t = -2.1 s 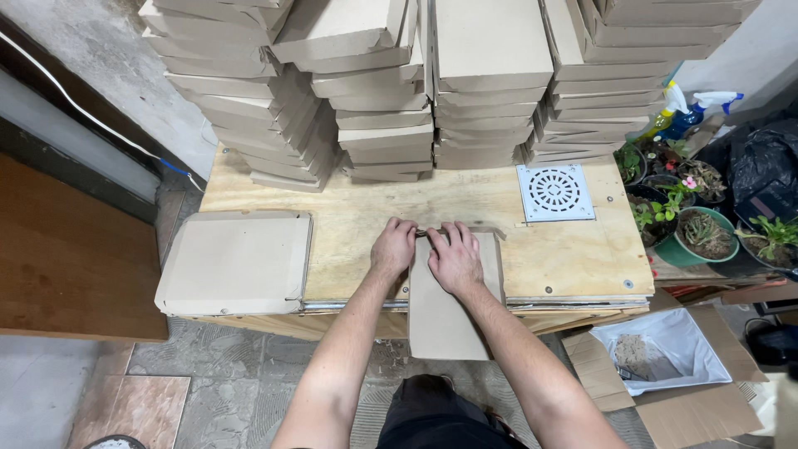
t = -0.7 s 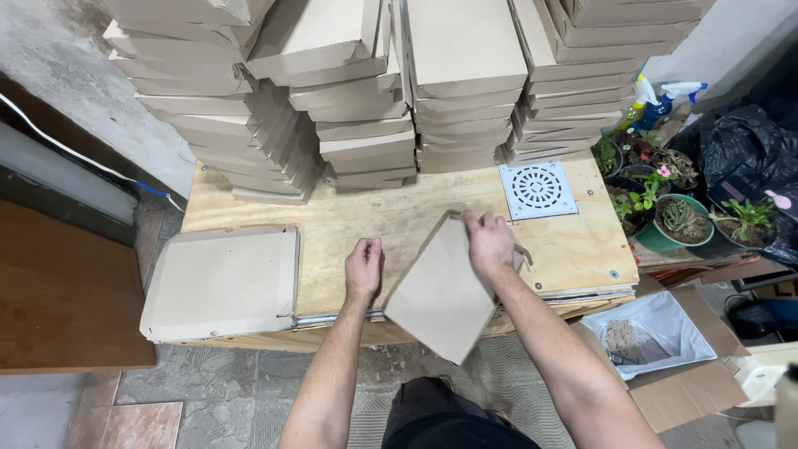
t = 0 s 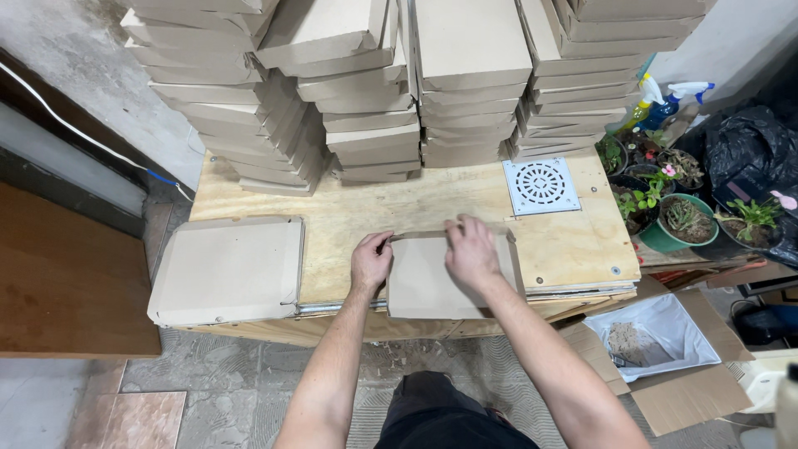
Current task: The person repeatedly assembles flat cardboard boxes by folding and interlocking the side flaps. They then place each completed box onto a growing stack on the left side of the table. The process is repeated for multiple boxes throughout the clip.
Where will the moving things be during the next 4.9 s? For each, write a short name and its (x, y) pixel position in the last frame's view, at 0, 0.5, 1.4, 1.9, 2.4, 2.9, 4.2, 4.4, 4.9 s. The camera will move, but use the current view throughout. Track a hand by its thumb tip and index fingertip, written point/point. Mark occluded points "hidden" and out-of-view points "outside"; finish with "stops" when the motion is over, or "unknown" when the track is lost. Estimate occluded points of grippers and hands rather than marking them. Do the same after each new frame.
shallow brown cardboard box half: (449, 274) (452, 277) (451, 276) (445, 277) (431, 295) (427, 297) (423, 297) (419, 292) (427, 188)
left hand: (389, 245)/(393, 231) (391, 234)/(390, 234) (374, 236)/(376, 235) (388, 238)/(379, 230) (394, 257)/(392, 233) (389, 246)/(388, 224) (384, 272)/(381, 267) (378, 266)/(377, 265) (404, 209)/(413, 197)
right hand: (450, 251)/(445, 226) (414, 261)/(407, 238) (414, 259)/(406, 234) (471, 234)/(468, 214) (430, 251)/(430, 223) (409, 259)/(402, 235) (409, 258)/(414, 237) (412, 254)/(419, 233) (498, 139)/(460, 163)

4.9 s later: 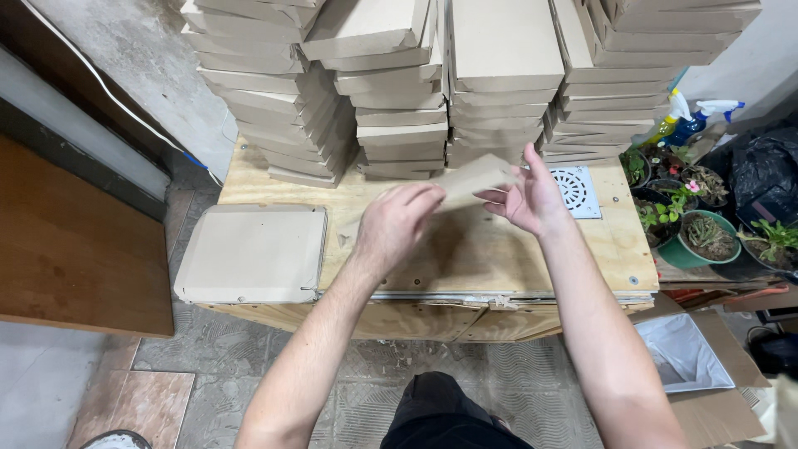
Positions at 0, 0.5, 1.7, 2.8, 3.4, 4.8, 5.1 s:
shallow brown cardboard box half: (455, 187) (443, 249) (441, 247) (281, 258) (274, 257) (267, 252) (267, 252)
left hand: (433, 205)/(442, 194) (417, 254)/(406, 234) (394, 239)/(386, 218) (208, 248)/(200, 239) (208, 253)/(198, 235) (329, 242)/(326, 244) (412, 208)/(414, 208)
right hand: (527, 144)/(488, 166) (482, 258)/(509, 224) (497, 247)/(505, 229) (312, 245)/(320, 226) (278, 258)/(306, 231) (402, 247)/(396, 247) (495, 184)/(493, 176)

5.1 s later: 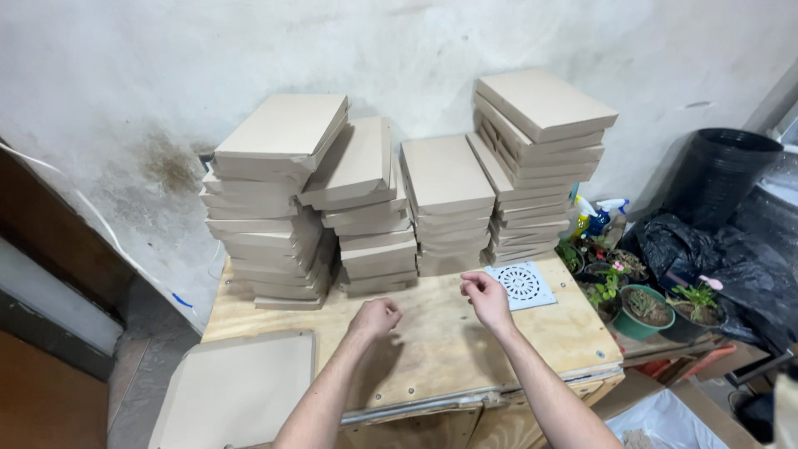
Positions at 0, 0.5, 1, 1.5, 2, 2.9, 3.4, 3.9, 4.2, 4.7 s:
shallow brown cardboard box lid: (445, 172) (445, 172) (459, 166) (460, 224) (451, 295) (458, 329) (449, 293) (458, 308) (449, 342) (471, 414)
shallow brown cardboard box base: hidden hidden hidden (463, 230) (453, 301) (467, 337) (570, 305) stops
left hand: (398, 314)/(398, 314) (454, 219)/(426, 203) (456, 212)/(426, 197) (427, 232)/(424, 249) (425, 305)/(410, 305) (421, 328)/(417, 326) (430, 303)/(420, 291) (457, 348)/(452, 346) (459, 384)/(452, 381) (443, 359)/(436, 354)
right hand: (464, 283)/(461, 277) (492, 217)/(515, 197) (492, 207)/(512, 192) (511, 221)/(506, 230) (484, 296)/(491, 294) (515, 328)/(504, 329) (574, 318)/(579, 325) (533, 311)/(528, 314) (498, 344)/(500, 324) (482, 345)/(464, 336)

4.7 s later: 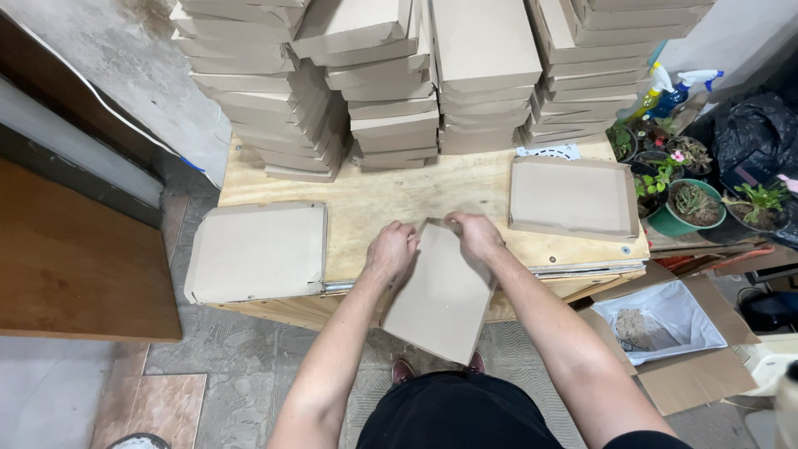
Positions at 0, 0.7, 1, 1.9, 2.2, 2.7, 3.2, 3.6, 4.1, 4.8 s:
shallow brown cardboard box lid: (440, 292) (450, 295) (449, 296) (447, 293) (435, 275) (444, 257) (451, 251) (452, 263) stops
left hand: (419, 241)/(414, 235) (413, 232)/(412, 233) (410, 229)/(411, 233) (390, 227)/(388, 232) (378, 217)/(381, 225) (386, 227)/(381, 221) (389, 239)/(389, 228) (387, 233)/(391, 223) (393, 224)/(393, 224) (394, 225)/(390, 228)
right hand: (463, 230)/(446, 220) (430, 237)/(424, 229) (428, 238)/(421, 233) (427, 236)/(420, 228) (461, 219)/(456, 209) (499, 225)/(502, 204) (508, 222)/(516, 203) (435, 238)/(427, 215) (413, 249)/(402, 227) (412, 248)/(401, 225)

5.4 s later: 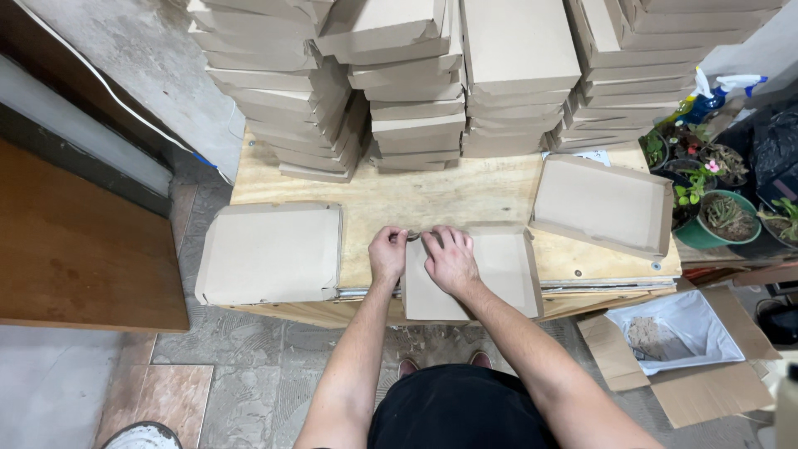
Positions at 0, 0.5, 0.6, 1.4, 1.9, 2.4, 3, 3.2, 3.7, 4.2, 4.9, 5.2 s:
shallow brown cardboard box lid: (471, 273) (465, 276) (464, 275) (453, 299) (450, 300) (448, 299) (449, 286) (461, 271) (468, 272) (480, 276) (475, 277) (470, 279)
right hand: (430, 257)/(423, 235) (455, 230)/(457, 227) (467, 224)/(469, 222) (441, 252)/(435, 230) (430, 259)/(424, 240) (430, 258)/(423, 236) (467, 226)/(464, 216) (503, 215)/(503, 203) (488, 239)/(491, 207) (430, 265)/(421, 243) (429, 261)/(421, 236) (456, 239)/(454, 234)

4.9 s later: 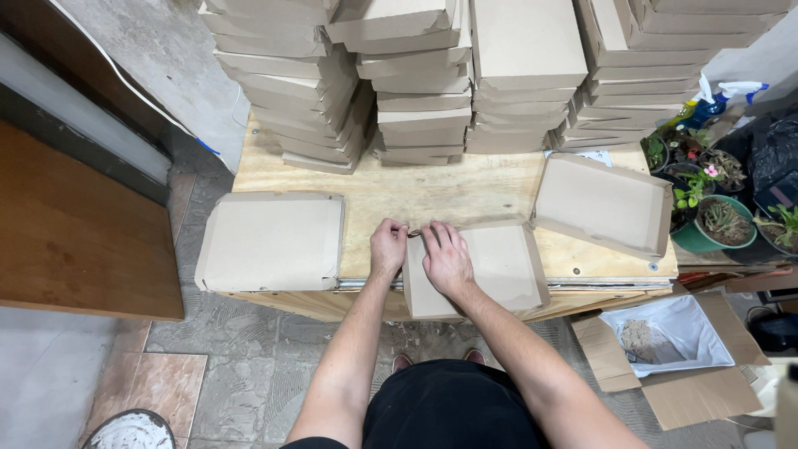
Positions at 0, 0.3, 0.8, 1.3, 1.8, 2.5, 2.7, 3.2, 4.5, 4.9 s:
shallow brown cardboard box lid: (474, 269) (469, 272) (450, 175) (433, 231) (427, 239) (424, 223) (380, 220) (281, 235) stops
left hand: (406, 226)/(404, 227) (406, 233)/(400, 230) (390, 187)/(384, 159) (386, 236)/(377, 211) (381, 255)/(370, 231) (371, 231)/(359, 203) (322, 228)/(312, 195) (216, 233)/(209, 210) (221, 195)/(217, 185) (231, 205)/(231, 192)
right hand: (429, 253)/(422, 227) (456, 232)/(454, 227) (464, 187)/(458, 184) (464, 243)/(474, 227) (478, 223)/(491, 219) (479, 214)/(485, 192) (437, 219)/(442, 194) (335, 230)/(342, 206) (316, 245)/(325, 202) (316, 243)/(330, 203)

